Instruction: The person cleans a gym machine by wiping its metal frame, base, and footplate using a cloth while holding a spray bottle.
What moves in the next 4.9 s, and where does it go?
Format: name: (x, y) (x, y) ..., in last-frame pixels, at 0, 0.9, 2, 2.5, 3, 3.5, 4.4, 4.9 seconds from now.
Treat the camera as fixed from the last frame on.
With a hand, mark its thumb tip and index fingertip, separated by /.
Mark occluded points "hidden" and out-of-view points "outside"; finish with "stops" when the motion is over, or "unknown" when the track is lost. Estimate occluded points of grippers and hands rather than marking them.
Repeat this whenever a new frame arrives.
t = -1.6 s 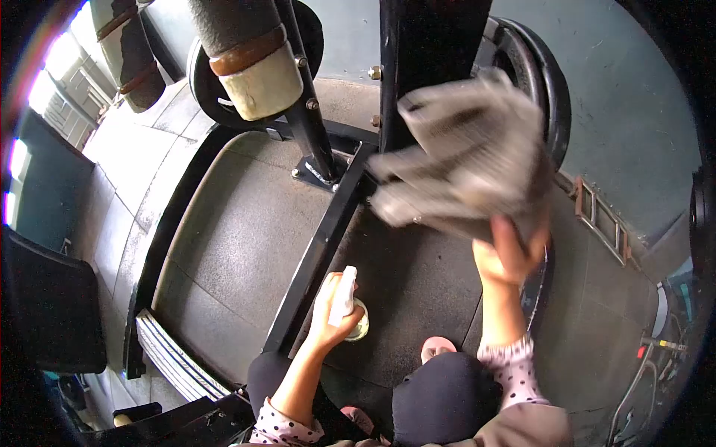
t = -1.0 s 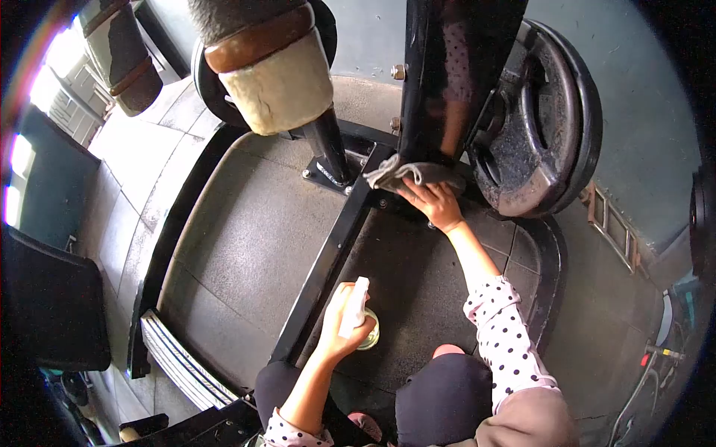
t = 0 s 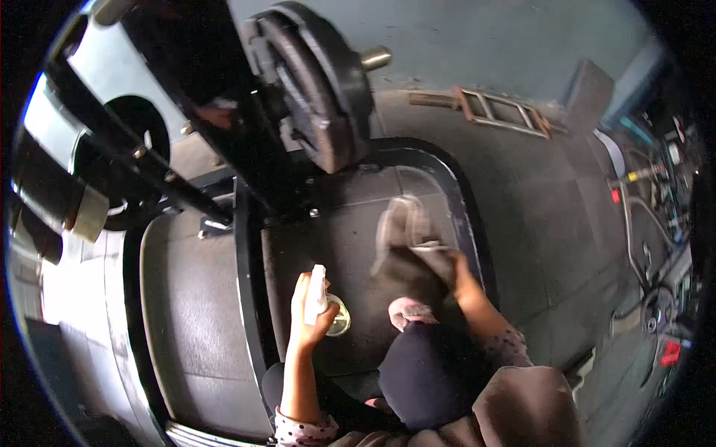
gray-brown cleaning cloth: (411, 253) (607, 373) (507, 167) (495, 176) (494, 179) (496, 178) (618, 172) (593, 152)
clear spray bottle with white trigger: (328, 306) (352, 309) (480, 206) (519, 219) (541, 183) (511, 294) (536, 321) (539, 264)
left hand: (331, 308)/(325, 286) (353, 310)/(361, 274) (476, 214)/(469, 186) (519, 223)/(505, 199) (541, 192)/(535, 160) (509, 292)/(500, 284) (540, 318)/(535, 300) (535, 245)/(523, 237)
right hand: (439, 246)/(426, 245) (633, 361)/(631, 347) (529, 155)/(517, 150) (509, 161)/(496, 162) (505, 163)/(493, 165) (508, 165)/(495, 165) (634, 169)/(623, 150) (608, 146)/(600, 132)

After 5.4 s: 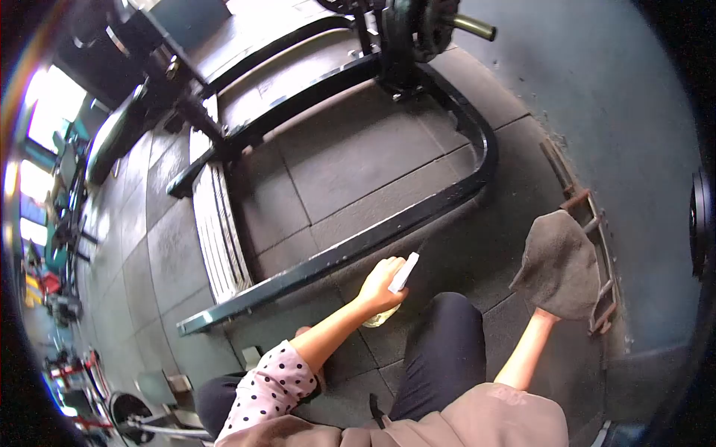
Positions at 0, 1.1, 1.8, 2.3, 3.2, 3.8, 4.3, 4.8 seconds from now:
gray-brown cleaning cloth: (557, 265) (411, 211) (358, 235) (431, 200) (471, 169) (431, 193) (479, 169) (498, 153)
clear spray bottle with white trigger: (387, 299) (199, 318) (246, 238) (230, 257) (255, 263) (243, 278) (240, 270) (227, 278)
left hand: (403, 289)/(404, 265) (203, 320)/(187, 294) (248, 250)/(243, 217) (234, 268)/(226, 234) (245, 271)/(241, 230) (230, 285)/(227, 246) (231, 274)/(223, 240) (217, 282)/(209, 252)
right hand: (585, 274)/(583, 248) (399, 222)/(399, 205) (346, 245)/(353, 235) (405, 206)/(418, 206) (472, 169)/(472, 164) (422, 213)/(428, 194) (486, 169)/(494, 161) (506, 157)/(497, 154)

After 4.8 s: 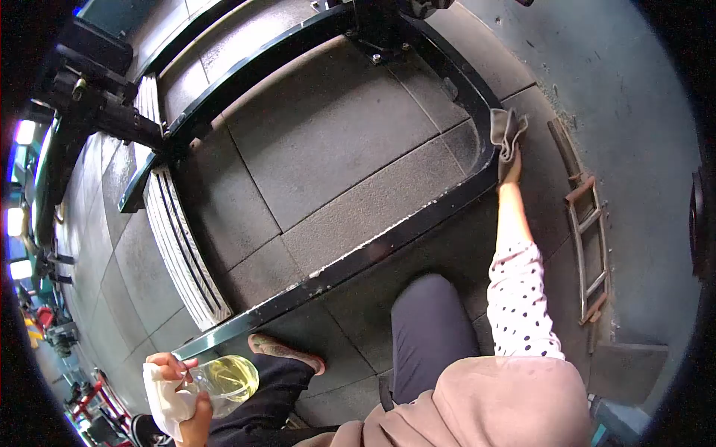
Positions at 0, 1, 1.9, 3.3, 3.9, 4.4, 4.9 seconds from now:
gray-brown cleaning cloth: (507, 136) (413, 223) (484, 123) (425, 201) (454, 180) (259, 307) (240, 318)
clear spray bottle with white trigger: (207, 389) (238, 415) (212, 395) (195, 411) (200, 413) (188, 410) (207, 418)
left hand: (198, 394)/(175, 369) (246, 419)/(226, 403) (225, 403)/(201, 386) (204, 411)/(178, 385) (191, 409)/(155, 394) (188, 402)/(171, 403) (205, 410)/(189, 408)
right hand: (517, 143)/(504, 135) (408, 218)/(427, 227) (483, 140)/(476, 115) (415, 190)/(425, 183) (445, 175)/(448, 175) (251, 324)/(242, 306) (230, 336)/(225, 321)

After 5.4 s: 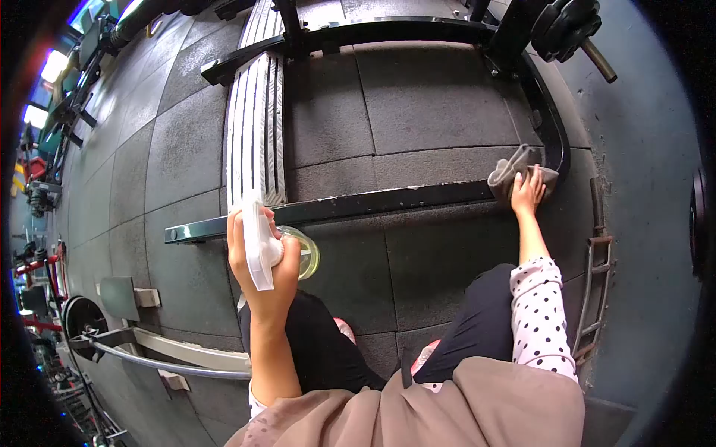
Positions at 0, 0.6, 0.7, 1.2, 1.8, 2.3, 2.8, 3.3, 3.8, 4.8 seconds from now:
gray-brown cleaning cloth: (520, 175) (385, 201) (346, 207) (451, 190) (365, 198) (319, 200) (222, 228) (274, 216) (164, 242) (177, 237)
clear spray bottle with white trigger: (280, 250) (290, 240) (290, 240) (278, 238) (182, 291) (236, 310) (185, 319) (195, 320) stops
left hand: (283, 237)/(266, 211) (293, 231)/(280, 206) (291, 230)/(280, 207) (287, 231)/(269, 203) (186, 284)/(176, 271) (241, 299)/(231, 288) (187, 316)/(176, 319) (196, 316)/(184, 317) stops
right hand: (517, 173)/(527, 163) (383, 203)/(408, 210) (344, 212)/(370, 221) (452, 182)/(467, 209) (364, 207)/(362, 186) (322, 203)/(320, 186) (228, 236)/(214, 226) (290, 233)/(261, 220) (175, 248)/(156, 238) (180, 249)/(171, 248)

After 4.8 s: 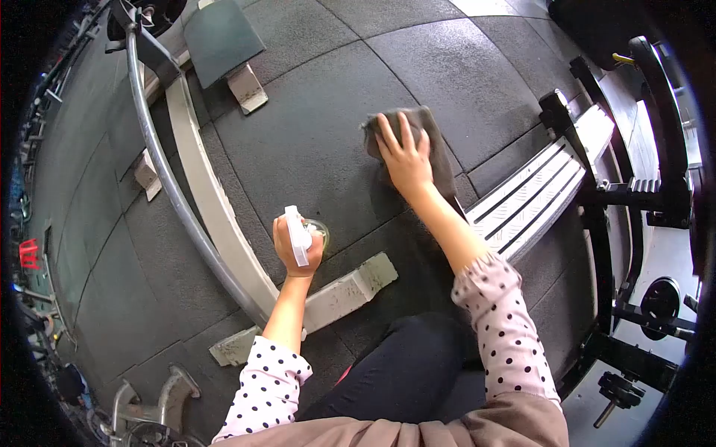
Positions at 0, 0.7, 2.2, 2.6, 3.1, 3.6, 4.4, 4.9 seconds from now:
gray-brown cleaning cloth: (408, 148) (463, 263) (447, 216) (414, 159) (484, 270) (499, 302) (482, 246) (520, 373)
clear spray bottle with white trigger: (308, 236) (305, 234) (307, 236) (307, 236) (304, 234) (306, 235) (306, 234) (294, 229)
left hand: (310, 231)/(298, 217) (311, 230)/(299, 219) (308, 227)/(295, 213) (307, 228)/(298, 215) (306, 228)/(292, 211) (307, 222)/(295, 211) (300, 220)/(299, 211) (284, 212)/(282, 198)
right hand: (392, 157)/(383, 137) (450, 283)/(444, 262) (444, 226)/(435, 199) (424, 158)/(432, 138) (486, 292)/(498, 265) (498, 307)/(510, 297) (465, 259)/(482, 237) (523, 372)/(523, 371)

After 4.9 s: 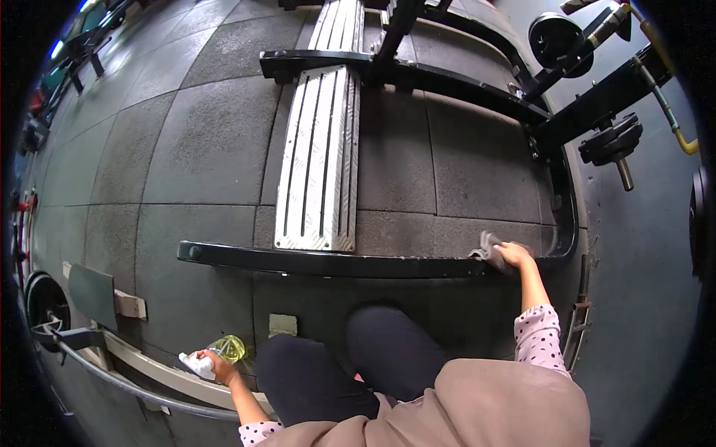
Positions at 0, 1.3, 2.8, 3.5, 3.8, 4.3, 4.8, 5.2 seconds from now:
gray-brown cleaning cloth: (493, 253) (475, 163) (296, 165) (302, 169) (299, 166) (300, 167) (297, 156) (304, 152)
clear spray bottle with white trigger: (216, 356) (214, 313) (61, 175) (124, 101) (107, 105) (155, 50) (209, 64) (238, 75)
left hand: (201, 354)/(191, 349) (206, 307)/(191, 299) (63, 180)/(53, 165) (127, 109)/(129, 88) (110, 110)/(114, 94) (158, 53)/(165, 42) (208, 72)/(221, 62) (239, 83)/(257, 76)
right hand: (494, 251)/(497, 247) (488, 167)/(471, 153) (305, 190)/(295, 165) (308, 191)/(299, 169) (306, 185)/(296, 165) (306, 190)/(298, 169) (289, 181)/(298, 160) (289, 173)/(302, 162)

